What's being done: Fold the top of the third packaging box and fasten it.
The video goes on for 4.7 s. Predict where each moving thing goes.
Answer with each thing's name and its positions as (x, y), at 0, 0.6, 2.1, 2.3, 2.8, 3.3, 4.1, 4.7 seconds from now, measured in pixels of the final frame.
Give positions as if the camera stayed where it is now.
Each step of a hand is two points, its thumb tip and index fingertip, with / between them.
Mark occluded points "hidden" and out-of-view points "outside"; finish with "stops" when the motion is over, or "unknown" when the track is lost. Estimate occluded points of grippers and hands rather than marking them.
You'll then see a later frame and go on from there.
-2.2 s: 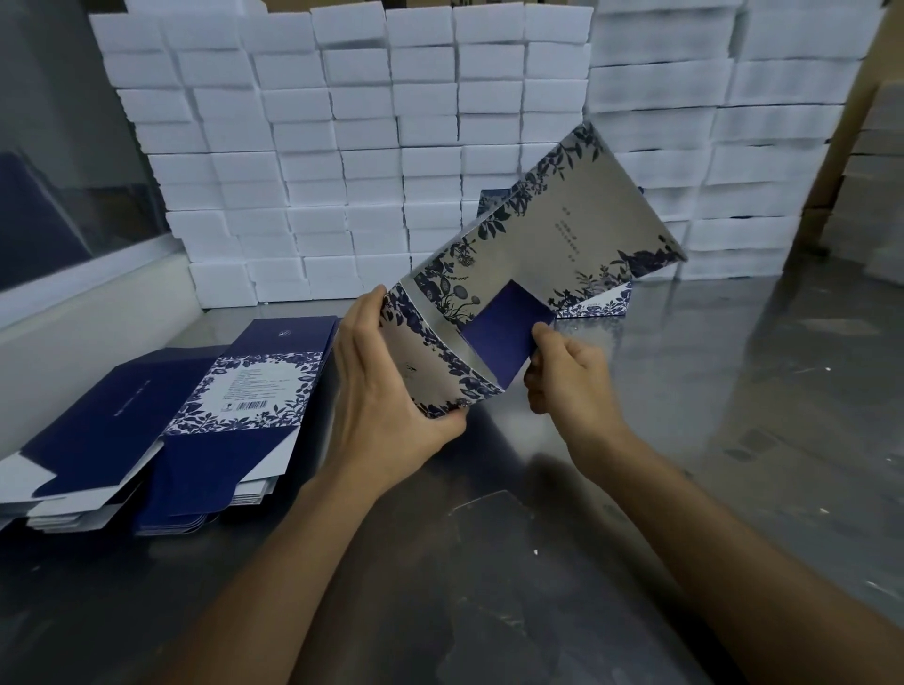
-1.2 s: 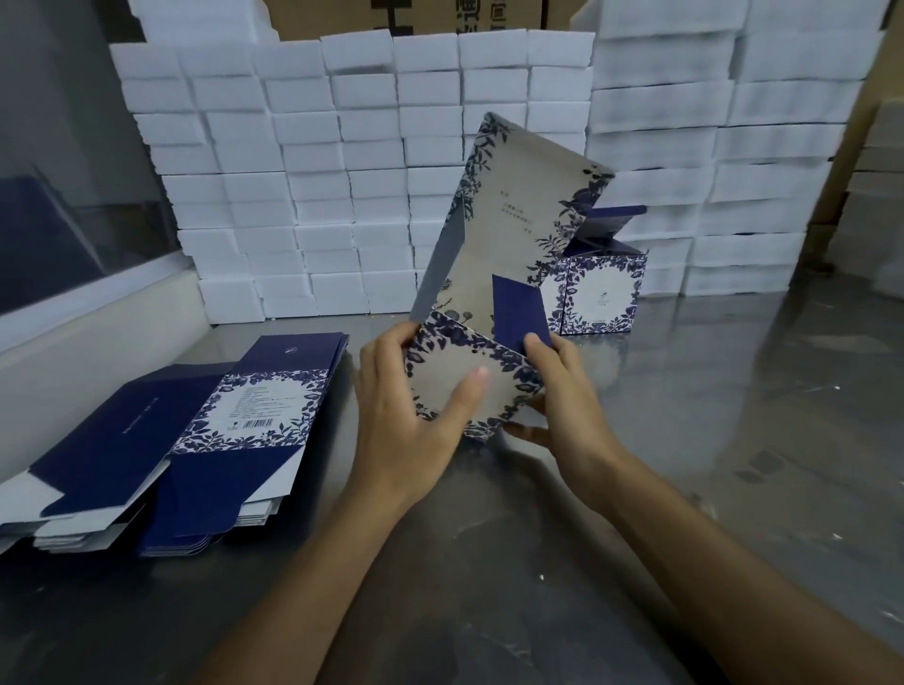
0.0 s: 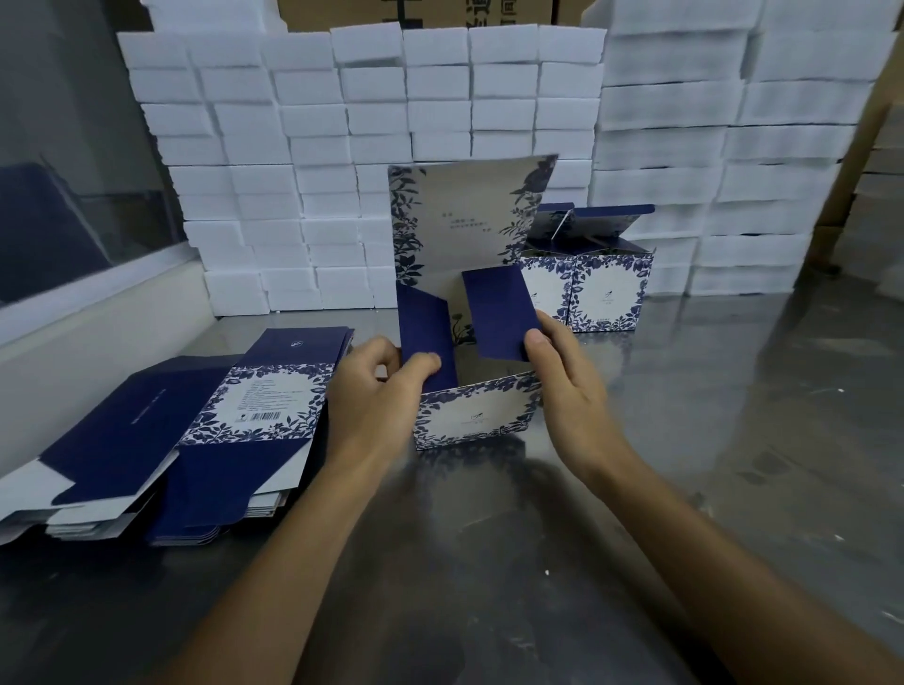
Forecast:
navy floral packaging box: (473, 374) (473, 367) (456, 382) (455, 386) (454, 378) (467, 372) (474, 369) (482, 355)
left hand: (436, 351)/(398, 381) (416, 333)/(401, 393) (377, 319)/(384, 337) (390, 318)/(382, 321) (373, 319)/(402, 305) (431, 313)/(424, 321) (418, 325)/(416, 319) (434, 344)/(433, 336)
right hand: (530, 333)/(519, 307) (532, 338)/(518, 313) (535, 334)/(523, 351) (484, 362)/(502, 318) (527, 328)/(516, 310) (543, 320)/(538, 314) (527, 332)/(509, 315) (558, 306)/(526, 285)

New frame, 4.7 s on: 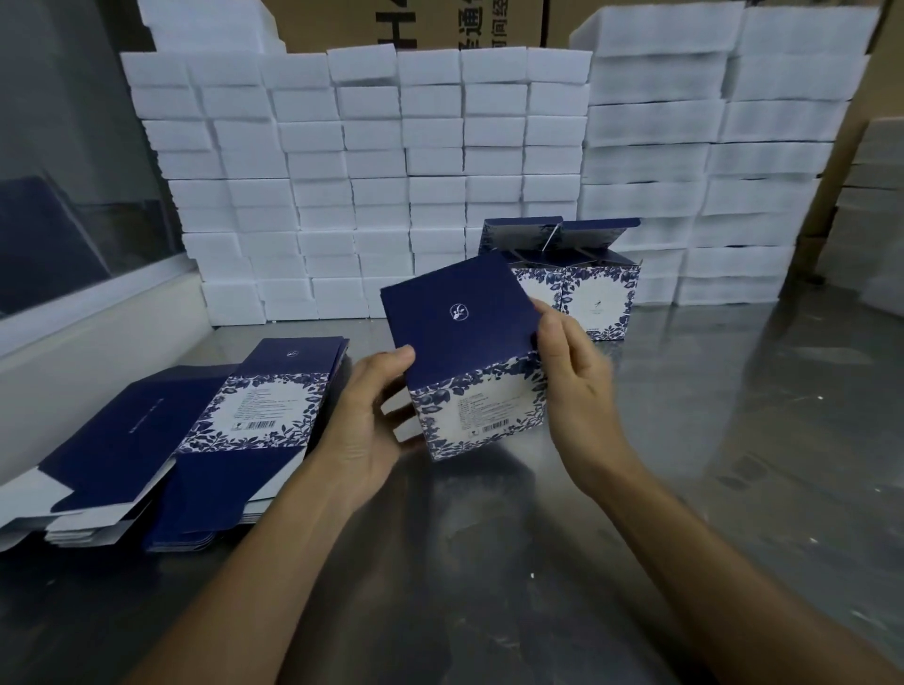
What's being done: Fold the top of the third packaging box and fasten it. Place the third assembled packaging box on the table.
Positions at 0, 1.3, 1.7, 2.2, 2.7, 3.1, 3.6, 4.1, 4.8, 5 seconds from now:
navy floral packaging box: (470, 364) (477, 315) (477, 325) (465, 326) (459, 341) (453, 322) (461, 371) (461, 382) (485, 405) (486, 407)
left hand: (423, 354)/(424, 346) (455, 361)/(420, 331) (451, 364)/(419, 331) (406, 347)/(408, 321) (394, 328)/(394, 342) (442, 334)/(401, 300) (435, 349)/(414, 310) (406, 320)/(407, 296) (433, 340)/(446, 324) (445, 343)/(452, 325)
right hand: (541, 318)/(512, 298) (500, 347)/(518, 319) (528, 327)/(511, 338) (556, 314)/(511, 356) (479, 378)/(526, 310) (507, 357)/(509, 371) (539, 330)/(525, 317) (504, 349)/(523, 287) (500, 329)/(516, 330) (481, 353)/(489, 328)

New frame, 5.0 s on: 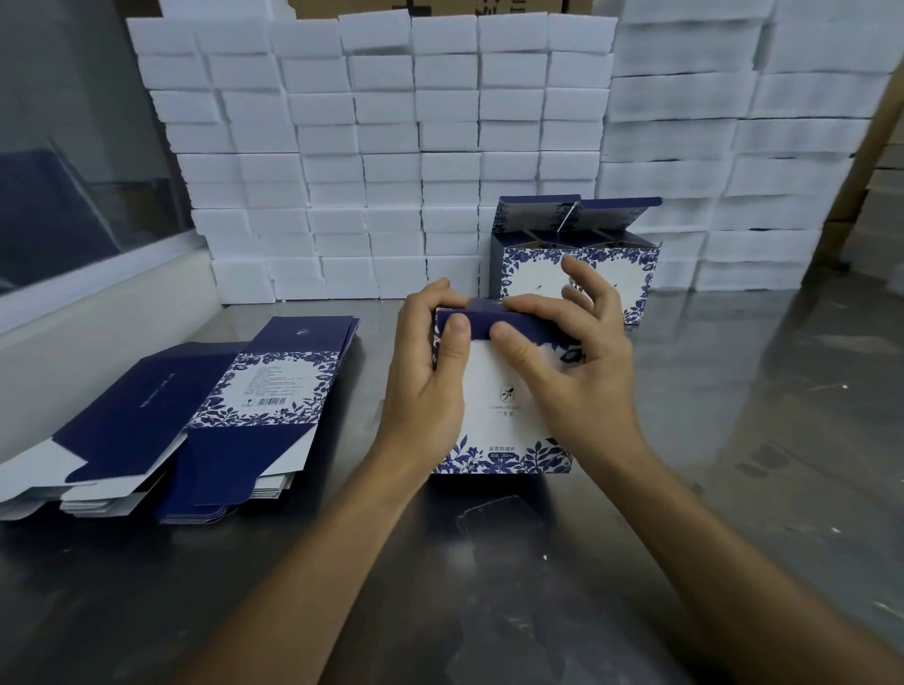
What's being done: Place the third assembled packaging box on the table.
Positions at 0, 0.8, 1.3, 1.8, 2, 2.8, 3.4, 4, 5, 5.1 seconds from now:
navy floral packaging box: (501, 387) (497, 385) (496, 382) (495, 367) (514, 357) (723, 317) (699, 281) (673, 269) stops
left hand: (460, 320)/(467, 302) (470, 322)/(488, 321) (457, 319)/(473, 322) (462, 328)/(477, 311) (466, 329)/(471, 290) (549, 452)/(538, 406) (565, 458)/(518, 470) (559, 470)/(519, 474) (513, 464)/(503, 480) (481, 425)/(470, 431)
right hand: (497, 331)/(506, 305) (518, 325)/(515, 315) (542, 317)/(531, 323) (534, 322)/(515, 322) (475, 355)/(522, 305) (658, 310)/(775, 278) (655, 279)/(744, 250) (624, 293)/(670, 269) (478, 371)/(480, 392) (486, 369)/(485, 394)

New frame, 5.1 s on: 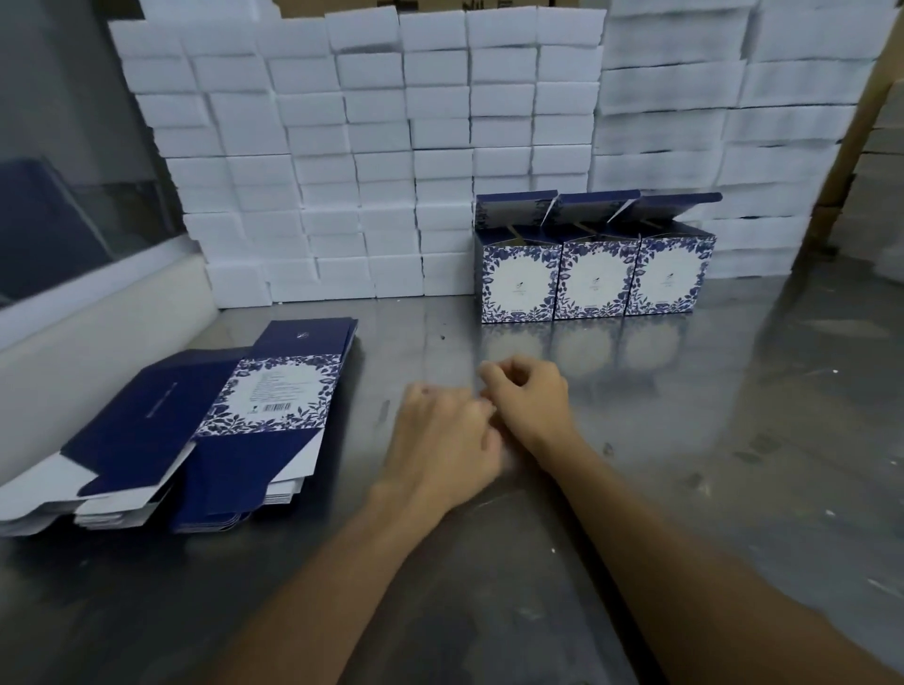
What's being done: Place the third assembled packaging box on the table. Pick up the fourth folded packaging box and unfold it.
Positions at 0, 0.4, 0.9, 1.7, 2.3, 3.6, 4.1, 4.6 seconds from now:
navy floral packaging box: (212, 408) (217, 417) (202, 393) (426, 375) (485, 381) (430, 347) (434, 339) (444, 315)
left hand: (486, 423)/(474, 430) (335, 393)/(312, 395) (292, 395)/(315, 389) (439, 389)/(438, 365) (389, 450)/(423, 359) (360, 337)/(379, 371) (340, 327)/(363, 337) (352, 328)/(378, 349)
right hand: (487, 368)/(487, 392) (500, 364)/(495, 384) (493, 367)/(487, 387) (517, 347)/(504, 358) (570, 348)/(556, 360) (463, 348)/(479, 281) (528, 313)/(512, 310) (488, 333)/(491, 325)

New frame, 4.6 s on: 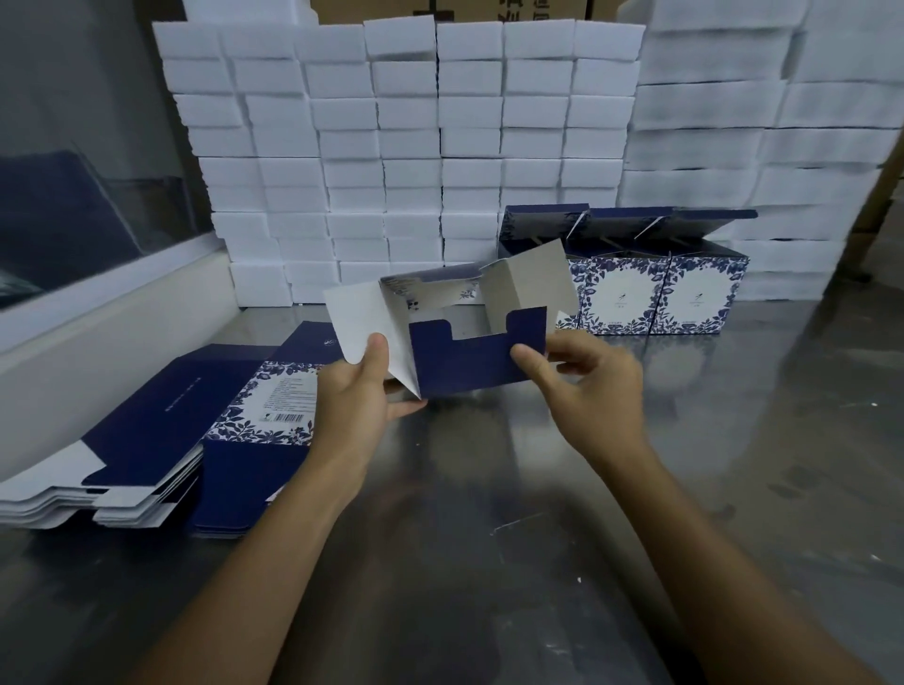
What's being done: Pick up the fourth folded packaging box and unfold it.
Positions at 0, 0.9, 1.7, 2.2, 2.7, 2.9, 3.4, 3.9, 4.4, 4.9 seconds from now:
navy floral packaging box: (463, 325) (452, 325) (480, 300) (478, 313) (480, 315) (476, 317) (474, 331) (456, 351) (467, 360) (486, 371)
left hand: (378, 336)/(404, 358) (389, 353)/(398, 356) (453, 366)/(449, 384) (441, 375)/(440, 405) (441, 377)/(439, 399) (430, 376)/(428, 411) (416, 375)/(408, 404) (435, 332)/(414, 299) (438, 326)/(416, 316) (463, 331)/(453, 300)
right hand: (517, 348)/(521, 340) (508, 336)/(530, 384) (465, 375)/(466, 423) (491, 361)/(487, 411) (513, 355)/(514, 403) (519, 343)/(516, 401) (537, 348)/(569, 316) (516, 356)/(526, 286) (514, 342)/(520, 309) (551, 327)/(542, 330)

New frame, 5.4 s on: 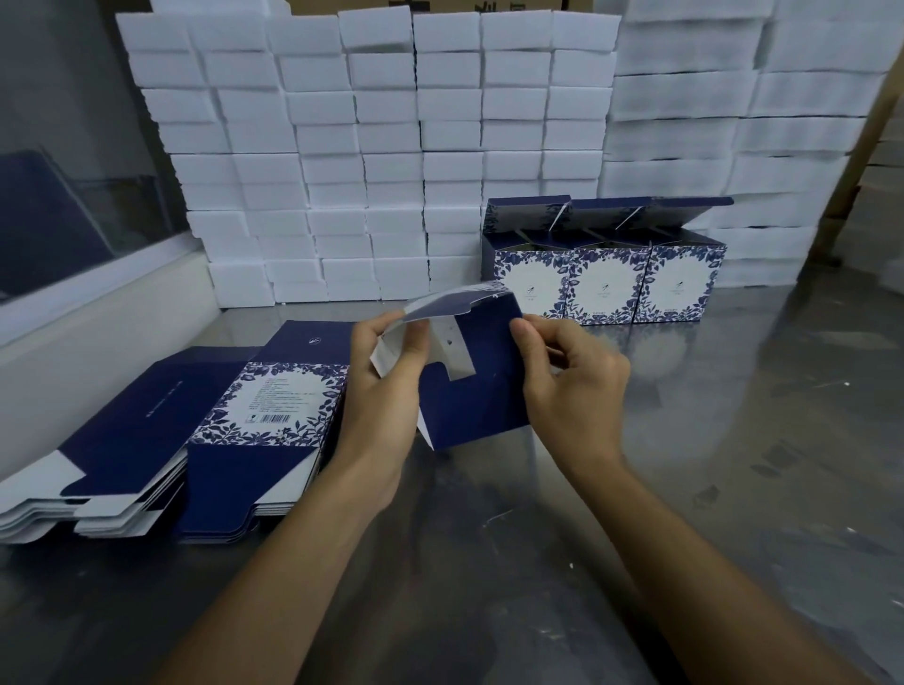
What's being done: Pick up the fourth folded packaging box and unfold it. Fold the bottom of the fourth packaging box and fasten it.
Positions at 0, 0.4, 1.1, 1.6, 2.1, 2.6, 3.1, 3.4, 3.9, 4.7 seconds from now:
navy floral packaging box: (459, 364) (444, 348) (433, 339) (466, 341) (492, 367) (481, 382) (493, 371) (491, 370) (501, 344) (476, 362)
left hand: (424, 308)/(416, 308) (381, 304)/(398, 316) (366, 302)/(390, 315) (426, 311)/(430, 301) (425, 321)/(430, 293) (410, 336)/(402, 377) (437, 347)/(425, 370) (439, 346)/(429, 364) (439, 355)/(431, 367) (438, 332)/(412, 292)
right hand: (527, 323)/(524, 328) (522, 320)/(524, 303) (524, 325)/(515, 292) (498, 317)/(522, 255) (561, 280)/(541, 320) (546, 291)/(539, 351) (577, 289)/(541, 332) (578, 289)/(542, 335) (609, 293)/(570, 320) (523, 323)/(496, 326)

